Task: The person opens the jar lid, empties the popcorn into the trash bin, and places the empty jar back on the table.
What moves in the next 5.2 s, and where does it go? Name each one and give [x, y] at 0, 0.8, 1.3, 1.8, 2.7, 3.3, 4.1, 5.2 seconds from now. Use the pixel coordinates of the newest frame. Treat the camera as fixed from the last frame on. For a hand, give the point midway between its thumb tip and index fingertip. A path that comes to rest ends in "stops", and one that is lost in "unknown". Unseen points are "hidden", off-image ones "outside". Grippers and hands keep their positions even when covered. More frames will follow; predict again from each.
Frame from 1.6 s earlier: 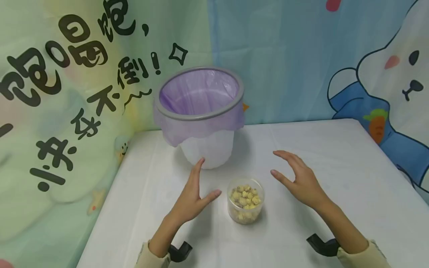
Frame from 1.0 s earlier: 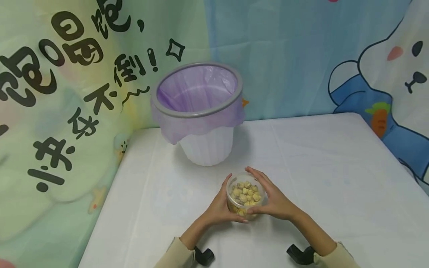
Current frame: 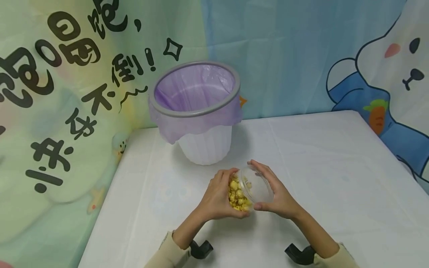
yellow popcorn: [239, 194] [240, 195] [245, 193] [244, 192] [239, 203] [237, 194] stops

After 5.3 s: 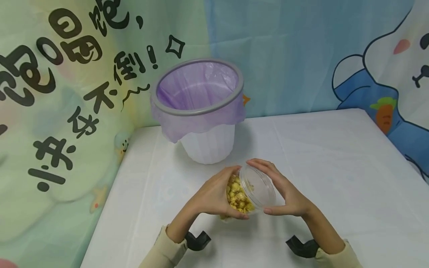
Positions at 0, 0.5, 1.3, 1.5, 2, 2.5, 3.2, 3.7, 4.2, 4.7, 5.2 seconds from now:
clear round jar lid: [258, 187] [258, 186] [258, 184] [257, 185] [258, 185] [260, 188] [282, 179] [313, 163] [314, 167] [314, 174] [314, 175]
right hand: [266, 181] [266, 181] [267, 179] [266, 180] [266, 180] [271, 184] [290, 176] [315, 157] [320, 162] [321, 167] [322, 170]

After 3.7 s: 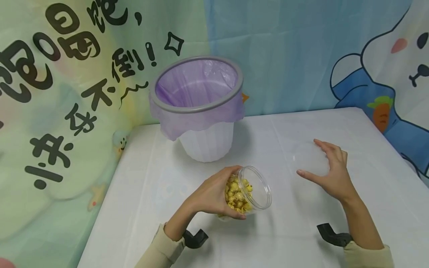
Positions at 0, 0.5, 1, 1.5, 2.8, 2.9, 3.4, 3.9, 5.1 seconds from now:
clear plastic jar: [245, 192] [245, 192] [244, 192] [244, 191] [247, 196] [245, 195] [243, 195] [240, 190] [178, 58]
clear round jar lid: [311, 161] [312, 165] [312, 172] [312, 173] hidden hidden hidden hidden hidden
yellow popcorn: [238, 194] [237, 194] [237, 194] [237, 194] [239, 198] [238, 198] [236, 197] [233, 192] [176, 67]
right hand: [314, 155] [318, 160] [319, 165] [320, 168] [274, 83] [262, 79] [246, 80] stops

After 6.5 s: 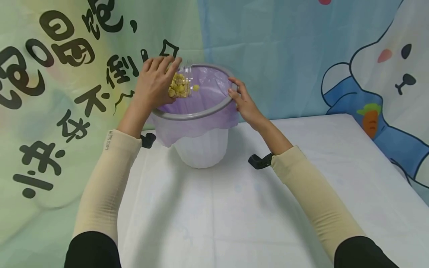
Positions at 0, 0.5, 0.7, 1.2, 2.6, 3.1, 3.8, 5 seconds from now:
clear plastic jar: [177, 80] [177, 83] [175, 83] [176, 83] [177, 78] [177, 77] [178, 74] [195, 82]
yellow popcorn: [179, 86] [178, 88] [176, 88] [179, 89] [179, 94] [189, 99] hidden hidden
left hand: [195, 83] [195, 84] [194, 85] [194, 84] [199, 81] [197, 81] [200, 86] [208, 82]

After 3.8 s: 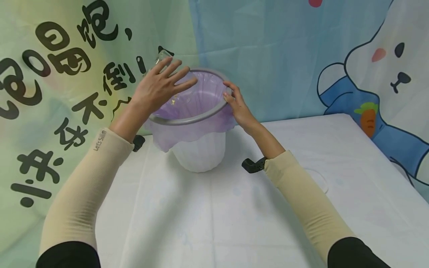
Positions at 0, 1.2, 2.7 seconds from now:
clear plastic jar: [172, 79] [188, 86] [239, 204]
left hand: [195, 90] [201, 86] [250, 200]

